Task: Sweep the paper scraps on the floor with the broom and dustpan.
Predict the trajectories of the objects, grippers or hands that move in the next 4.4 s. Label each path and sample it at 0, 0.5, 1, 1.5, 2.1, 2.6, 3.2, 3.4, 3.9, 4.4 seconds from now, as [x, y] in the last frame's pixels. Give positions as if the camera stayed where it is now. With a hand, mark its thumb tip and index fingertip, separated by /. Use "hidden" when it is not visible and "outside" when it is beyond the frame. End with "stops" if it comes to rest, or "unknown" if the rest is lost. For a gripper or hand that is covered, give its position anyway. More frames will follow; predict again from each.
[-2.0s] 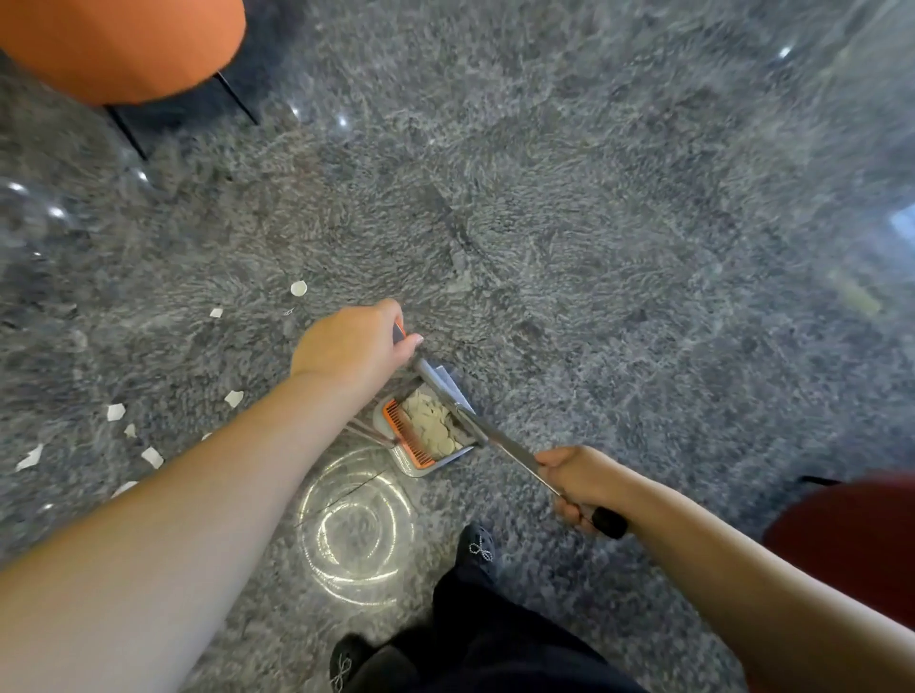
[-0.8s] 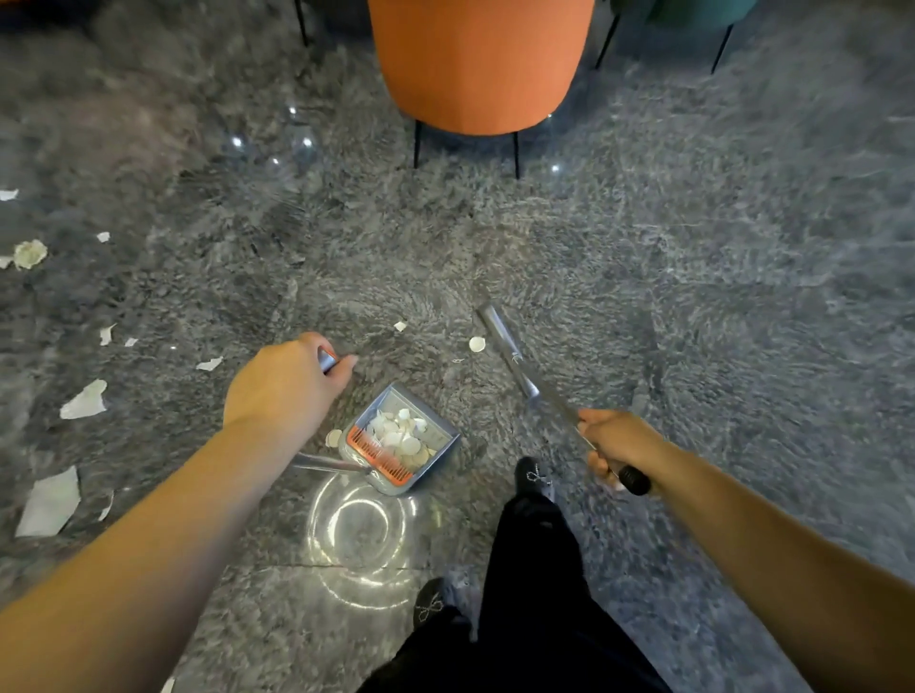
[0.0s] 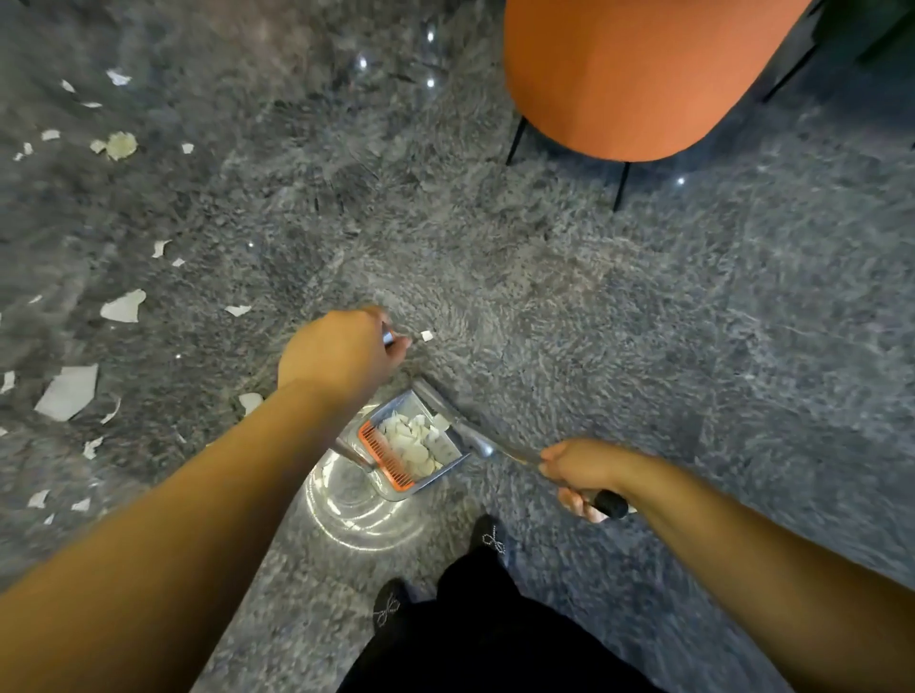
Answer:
gray dustpan with orange comb: [409, 444] [386, 428] [325, 379] [345, 337] [291, 380] [202, 499] [145, 573] [136, 590] [131, 622] [83, 575]
gray broom with black handle tip: [493, 444] [473, 401] [453, 320] [424, 330] [369, 308] [327, 351] [251, 438] [236, 475] [207, 539] [174, 449]
left hand: [406, 330]/[378, 324] [328, 344]/[307, 345] [285, 301]/[264, 314] [294, 269]/[275, 283] [168, 363]/[154, 383] [63, 482]/[46, 505] outside outside outside outside
right hand: [544, 468]/[539, 471] [535, 426]/[529, 426] [493, 335]/[487, 340] [470, 324]/[461, 325] [420, 293]/[415, 291] [373, 335]/[371, 332] [298, 427]/[294, 433] [279, 462]/[279, 456] [253, 496]/[238, 507] [218, 417]/[217, 421]

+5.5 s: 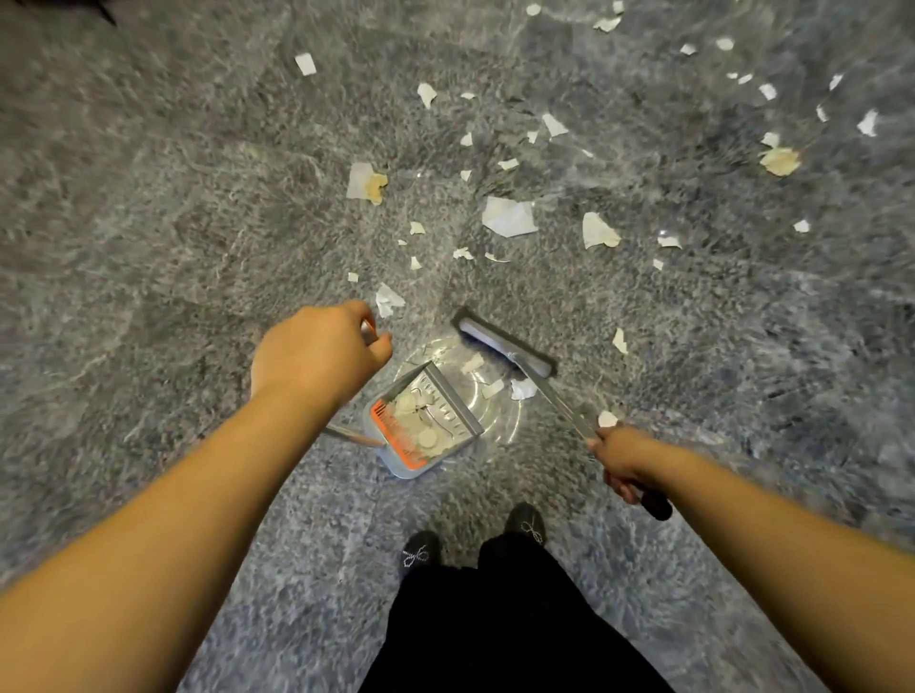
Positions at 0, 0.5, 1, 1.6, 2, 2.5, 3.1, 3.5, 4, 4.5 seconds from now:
gray dustpan with orange comb: [422, 420] [383, 449] [397, 480] [555, 483] [609, 479] [586, 488] [626, 401] [692, 307] [716, 276] [667, 270]
gray broom with black handle tip: [549, 393] [455, 472] [506, 487] [684, 513] [687, 513] [618, 527] [721, 443] [783, 340] [733, 324] [714, 291]
left hand: [385, 327]/[368, 329] [378, 328]/[359, 331] [377, 369]/[355, 368] [606, 399]/[582, 382] [666, 384]/[637, 368] [649, 383]/[619, 365] [646, 286]/[612, 277] [741, 197]/[706, 189] [734, 173]/[700, 169] [625, 175]/[602, 176]
right hand: [591, 439]/[596, 451] [505, 534]/[499, 517] [544, 576]/[542, 541] [717, 610]/[708, 585] [711, 594]/[694, 583] [653, 616]/[643, 586] [747, 511]/[742, 491] [823, 391]/[813, 382] [786, 369]/[762, 366] [780, 332]/[757, 323]

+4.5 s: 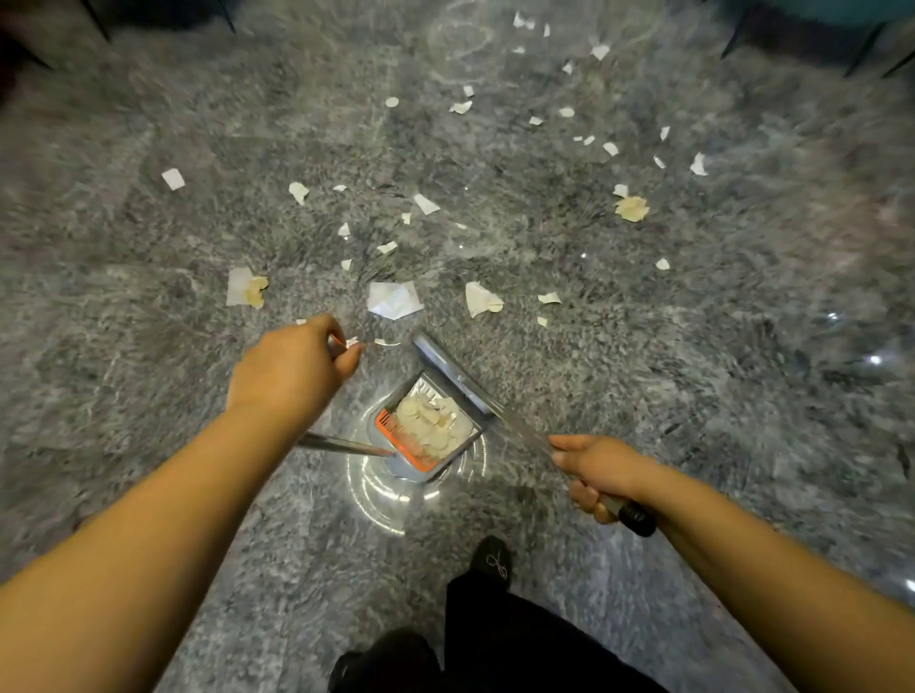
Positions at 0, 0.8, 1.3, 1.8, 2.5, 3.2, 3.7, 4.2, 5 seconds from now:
gray dustpan with orange comb: [427, 424] outside outside outside outside [9, 284] outside outside outside
gray broom with black handle tip: [502, 416] [178, 419] [96, 410] [24, 504] [107, 353] [169, 255] [80, 307] [15, 259] [74, 170]
left hand: [365, 342]/[343, 346] outside outside outside outside outside outside outside outside
right hand: [557, 456]/[549, 439] [242, 445]/[216, 445] [142, 423]/[136, 422] [65, 504]/[89, 485] [147, 369]/[154, 364] [204, 269]/[204, 282] [112, 310]/[125, 319] [59, 265]/[49, 265] [96, 176]/[93, 189]

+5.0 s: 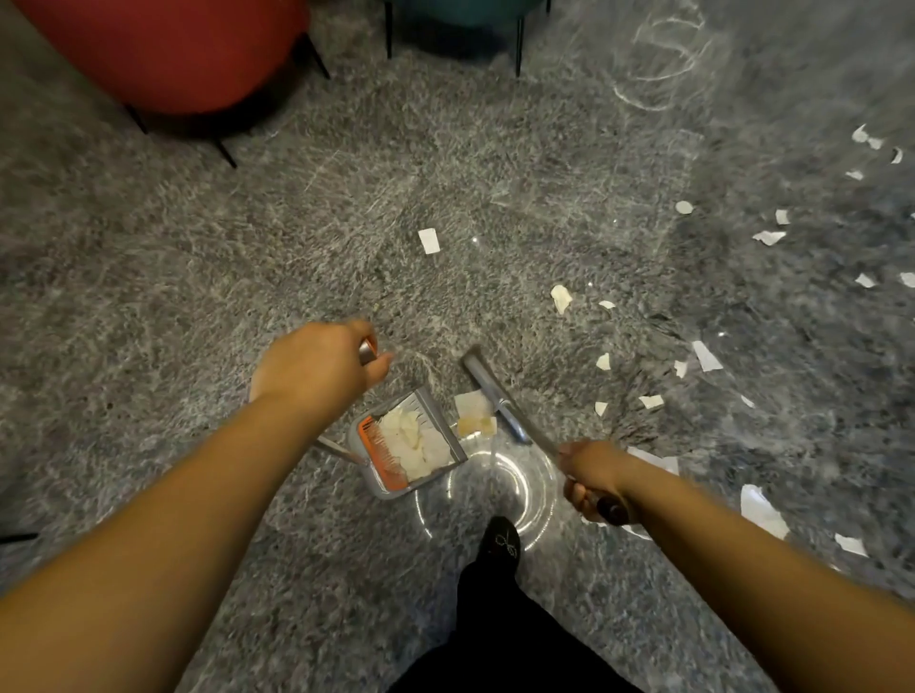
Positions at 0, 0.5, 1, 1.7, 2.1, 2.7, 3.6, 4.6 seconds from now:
gray dustpan with orange comb: [406, 444] [372, 406] [313, 240] [300, 57] [273, 45] [278, 37] [293, 20] [458, 57]
gray broom with black handle tip: [525, 424] [435, 405] [399, 248] [395, 71] [380, 80] [380, 95] [364, 72] [524, 147]
white and yellow paper scrap: [476, 414] [412, 430] [406, 311] [390, 205] [382, 217] [386, 219] [402, 211] [515, 255]
rectangular white paper scrap: [429, 240] [429, 240] [429, 240] [371, 90] [355, 81] [356, 84] hidden hidden
left hand: [389, 349]/[367, 351] [317, 305]/[300, 311] [217, 159]/[205, 180] outside outside outside outside [487, 1]/outside
right hand: [563, 457]/[545, 462] [491, 430]/[473, 428] [455, 280]/[444, 272] [446, 91]/[436, 99] [419, 99]/[416, 100] [394, 122]/[387, 122] [376, 104]/[371, 97] [511, 187]/[517, 183]

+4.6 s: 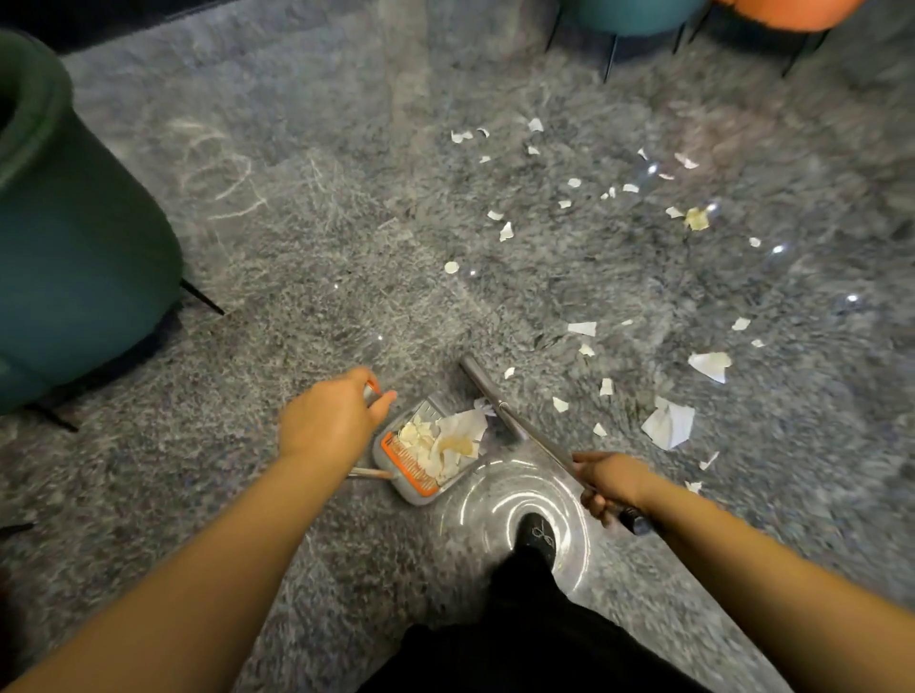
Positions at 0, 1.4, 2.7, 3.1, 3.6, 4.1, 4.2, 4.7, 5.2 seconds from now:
gray dustpan with orange comb: [426, 451] [488, 391] [728, 340] [749, 326] [756, 313] [764, 309] [763, 311] [740, 323] [712, 340]
gray broom with black handle tip: [522, 426] [538, 388] [831, 368] [841, 354] [831, 324] [818, 326] [814, 333] [759, 363] [741, 373]
large white paper scrap: [668, 423] [668, 423] [668, 423] [668, 423] [668, 423] [668, 423] [668, 423] [648, 427] [647, 412]
cream triangular paper scrap: [711, 366] [711, 366] [711, 366] [711, 366] [711, 366] [708, 362] [706, 366] [649, 400] hidden
left hand: [390, 389]/[363, 393] [462, 335]/[445, 337] [754, 270]/[733, 266] [761, 255]/[739, 252] [765, 256]/[741, 251] [764, 257]/[741, 254] [765, 258]/[741, 256] [763, 269]/[737, 267] [757, 278]/[733, 274]
right hand: [577, 468]/[563, 456] [583, 425]/[570, 413] [862, 418]/[856, 407] [874, 396]/[854, 383] [853, 365]/[836, 359] [838, 359]/[817, 356] [834, 369]/[810, 368] [777, 404]/[759, 394] [760, 418]/[754, 402]

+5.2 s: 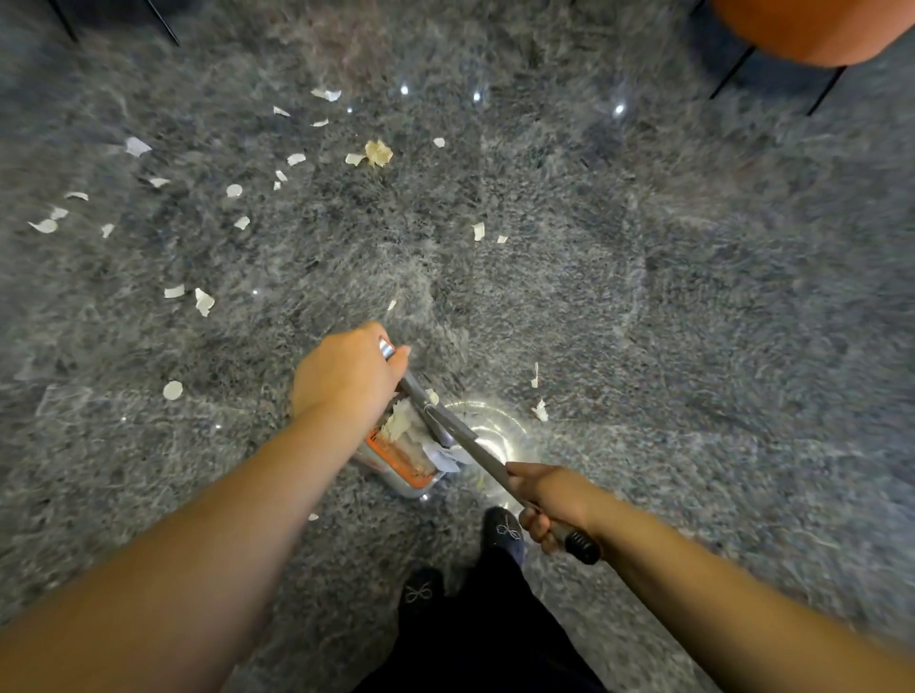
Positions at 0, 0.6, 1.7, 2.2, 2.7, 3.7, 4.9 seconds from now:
gray dustpan with orange comb: [409, 449] [412, 442] [425, 443] [422, 437] [418, 448] [434, 487] [439, 500]
gray broom with black handle tip: [466, 442] [505, 416] [511, 405] [502, 376] [493, 415] [507, 457] [516, 467]
large white paper scrap: [443, 456] [473, 440] [443, 410] [447, 399] [439, 421] [451, 461] [450, 472]
left hand: [401, 340]/[378, 347] [403, 336]/[380, 344] [403, 337]/[382, 349] [404, 332]/[381, 342] [366, 379]/[341, 393] [347, 419]/[326, 424] [356, 422]/[332, 432]
right hand: [512, 479]/[495, 475] [551, 454]/[538, 440] [571, 439]/[552, 425] [553, 415]/[536, 400] [543, 452]/[533, 438] [567, 519]/[555, 495] [575, 528]/[559, 509]

